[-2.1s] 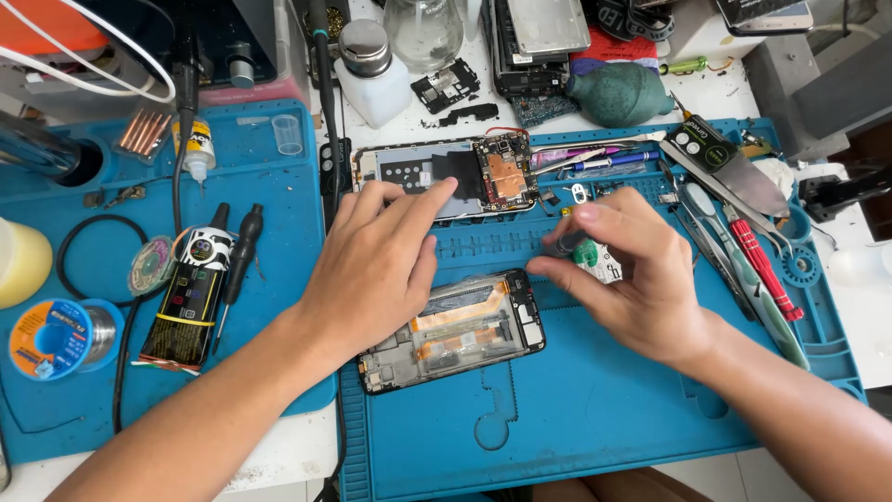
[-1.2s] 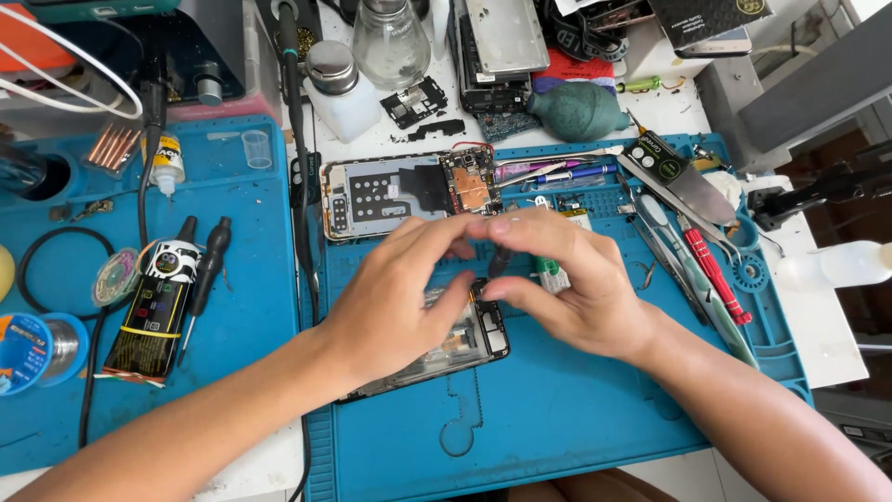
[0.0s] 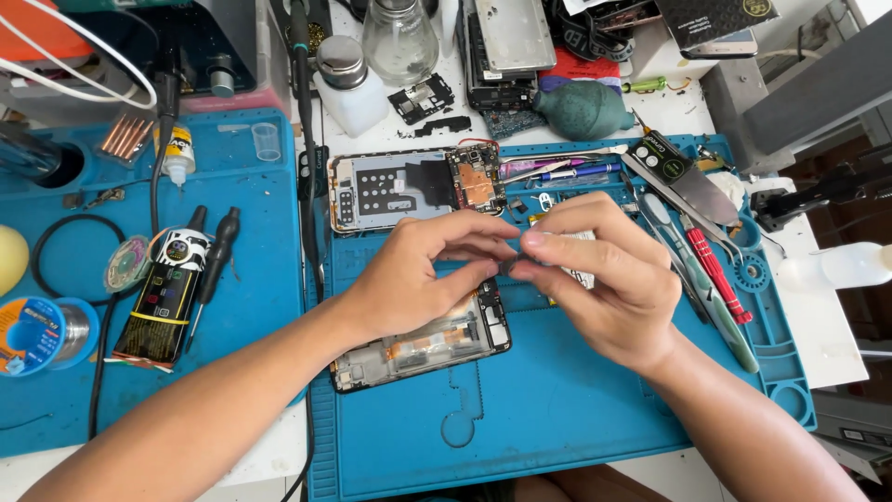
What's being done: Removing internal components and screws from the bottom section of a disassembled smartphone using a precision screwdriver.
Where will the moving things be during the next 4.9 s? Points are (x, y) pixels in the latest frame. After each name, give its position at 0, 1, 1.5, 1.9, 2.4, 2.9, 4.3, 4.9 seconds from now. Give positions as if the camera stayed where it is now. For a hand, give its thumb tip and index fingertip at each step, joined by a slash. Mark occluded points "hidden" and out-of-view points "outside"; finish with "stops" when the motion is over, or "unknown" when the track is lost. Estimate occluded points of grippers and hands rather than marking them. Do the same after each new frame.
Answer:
grey precision screwdriver: (519, 261) (507, 261) (532, 247) (536, 251) (522, 283) (520, 274) (511, 286) (512, 290)
left hand: (496, 267)/(518, 237) (472, 278)/(508, 246) (489, 289)/(516, 242) (463, 220)/(474, 178) (390, 179)/(401, 105) (360, 199)/(428, 135) (393, 198)/(430, 151) (372, 204)/(426, 146)
right hand: (517, 267)/(531, 245) (507, 280)/(515, 245) (531, 271)/(550, 216) (530, 277)/(554, 218) (510, 307)/(542, 263) (510, 292)/(542, 260) (532, 299)/(523, 285) (538, 301)/(521, 295)

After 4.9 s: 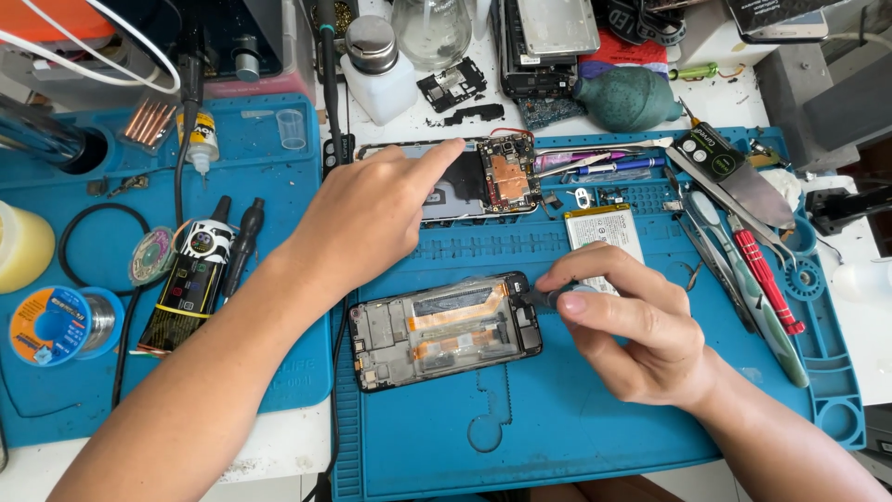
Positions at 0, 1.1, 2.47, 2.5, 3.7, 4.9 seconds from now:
grey precision screwdriver: (549, 298) (553, 282) (578, 280) (580, 280) (576, 275) (586, 281)
left hand: (396, 199)/(455, 139) (391, 198)/(460, 143) (518, 311)/(554, 265) (518, 309)/(553, 268) (494, 284)/(534, 258) (505, 293)/(532, 276)
right hand: (576, 310)/(561, 306) (547, 318)/(575, 266) (567, 307)/(633, 247) (567, 307)/(632, 251) (560, 297)/(601, 245) (577, 299)/(634, 261)

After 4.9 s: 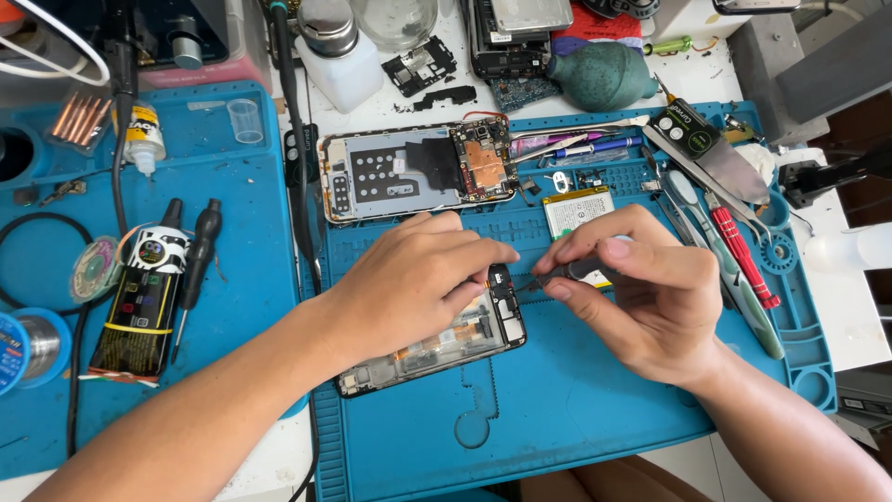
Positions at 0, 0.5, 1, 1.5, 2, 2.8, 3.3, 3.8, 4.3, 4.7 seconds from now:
grey precision screwdriver: (569, 271) (564, 271) (562, 272) (548, 290) (554, 268) (553, 266) (548, 278) (540, 275) (544, 275) (564, 266)
right hand: (559, 288)/(618, 249) (550, 288)/(599, 256) (548, 294)/(598, 258) (537, 305)/(573, 285) (552, 283)/(581, 251) (543, 293)/(574, 246) (541, 299)/(567, 264) (526, 292)/(551, 254) (534, 295)/(558, 253) (555, 294)/(612, 240)

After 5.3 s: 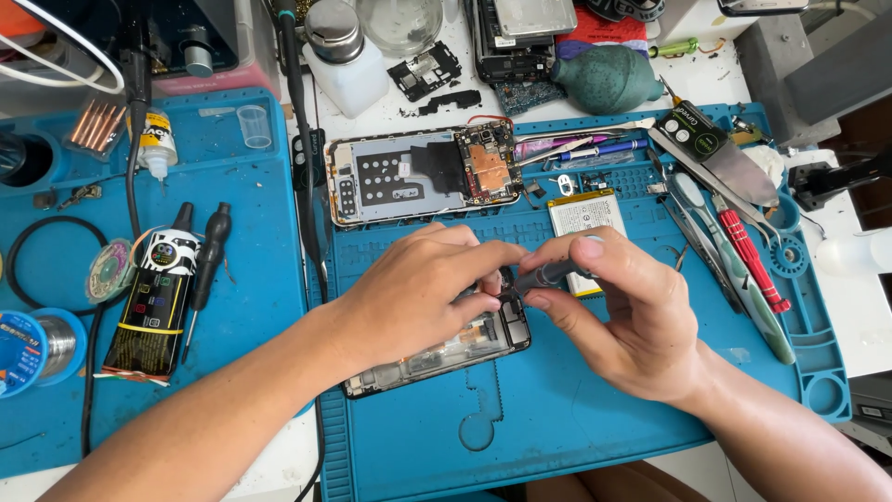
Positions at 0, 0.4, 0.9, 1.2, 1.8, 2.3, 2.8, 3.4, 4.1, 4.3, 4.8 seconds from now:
grey precision screwdriver: (549, 273) (592, 239) (588, 226) (585, 225) (586, 226) (597, 227) (579, 246) (540, 295) (533, 294) (527, 288) (523, 295)
left hand: (492, 297)/(523, 268) (432, 201)/(448, 153) (385, 194)/(423, 150) (384, 194)/(426, 153) (375, 194)/(428, 150) (376, 196)/(433, 148) (467, 254)/(502, 239) (505, 311)/(522, 306) (511, 306)/(522, 304) (510, 310)/(518, 309) (510, 316)/(543, 248)
right hand: (540, 300)/(587, 248) (574, 258)/(647, 199) (571, 250)/(637, 181) (567, 248)/(632, 175) (570, 251)/(633, 179) (579, 245)/(650, 176) (560, 270)/(622, 204) (521, 313)/(561, 285) (521, 312)/(551, 275) (529, 303)/(538, 270) (534, 304)/(542, 296)

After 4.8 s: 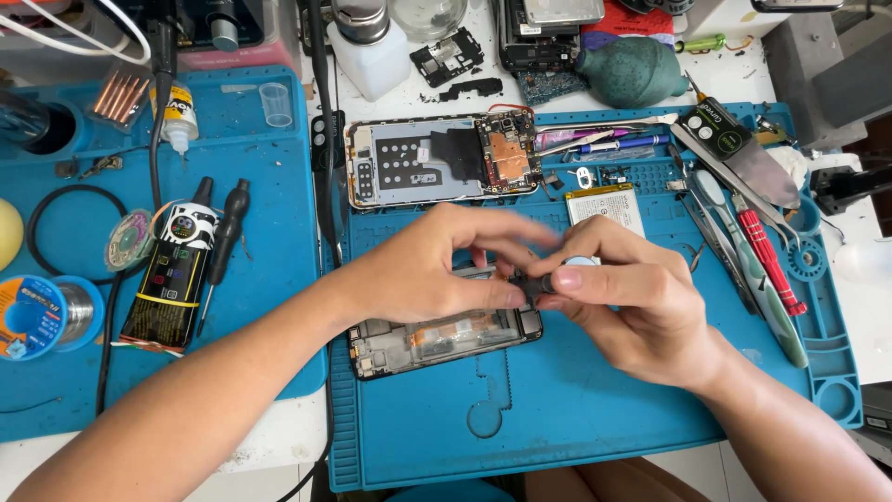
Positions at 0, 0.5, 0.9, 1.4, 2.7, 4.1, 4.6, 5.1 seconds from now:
grey precision screwdriver: (545, 283) (551, 273) (543, 270) (560, 267) (560, 274) (569, 266) (562, 279) (563, 277)
left hand: (530, 304)/(565, 238) (556, 302)/(559, 238) (534, 291)/(568, 240) (538, 307)/(566, 231) (538, 291)/(567, 249) (535, 284)/(572, 228) (528, 279)/(573, 215) (537, 297)/(566, 239)
right hand: (554, 294)/(566, 284) (542, 314)/(581, 254) (559, 280)/(563, 265) (550, 286)/(575, 260) (588, 291)/(582, 269) (598, 265)/(581, 262) (581, 301)/(580, 274) (562, 295)/(589, 262)

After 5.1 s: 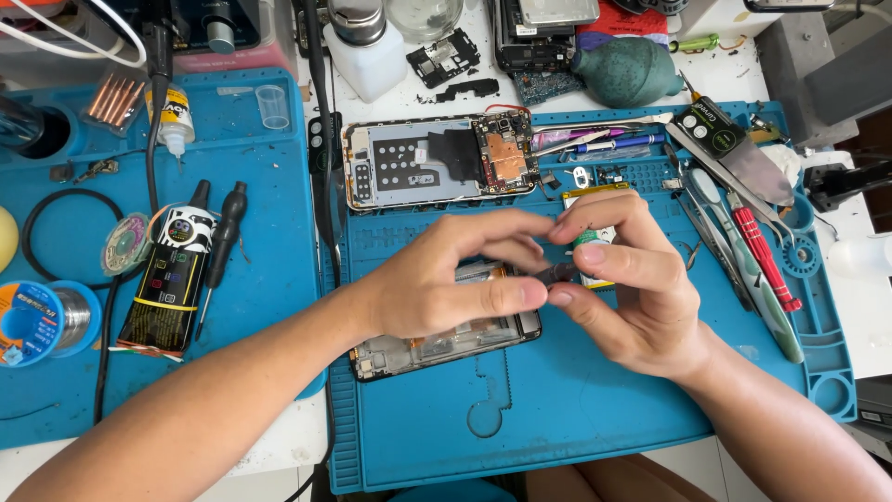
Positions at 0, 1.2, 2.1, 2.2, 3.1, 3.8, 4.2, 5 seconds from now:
grey precision screwdriver: (562, 272) (553, 265) (549, 275) (550, 279) (551, 281) (555, 271) (563, 268) (588, 284)
left hand: (536, 292)/(564, 235) (525, 300)/(552, 254) (529, 305)/(542, 267) (528, 305)/(544, 266) (526, 302)/(546, 262) (525, 296)/(553, 234) (505, 291)/(552, 218) (512, 284)/(552, 222)
right hand: (561, 290)/(588, 257) (554, 278)/(573, 242) (555, 286)/(568, 258) (551, 308)/(572, 267) (556, 304)/(575, 271) (559, 297)/(581, 253) (555, 286)/(594, 248) (582, 302)/(627, 265)

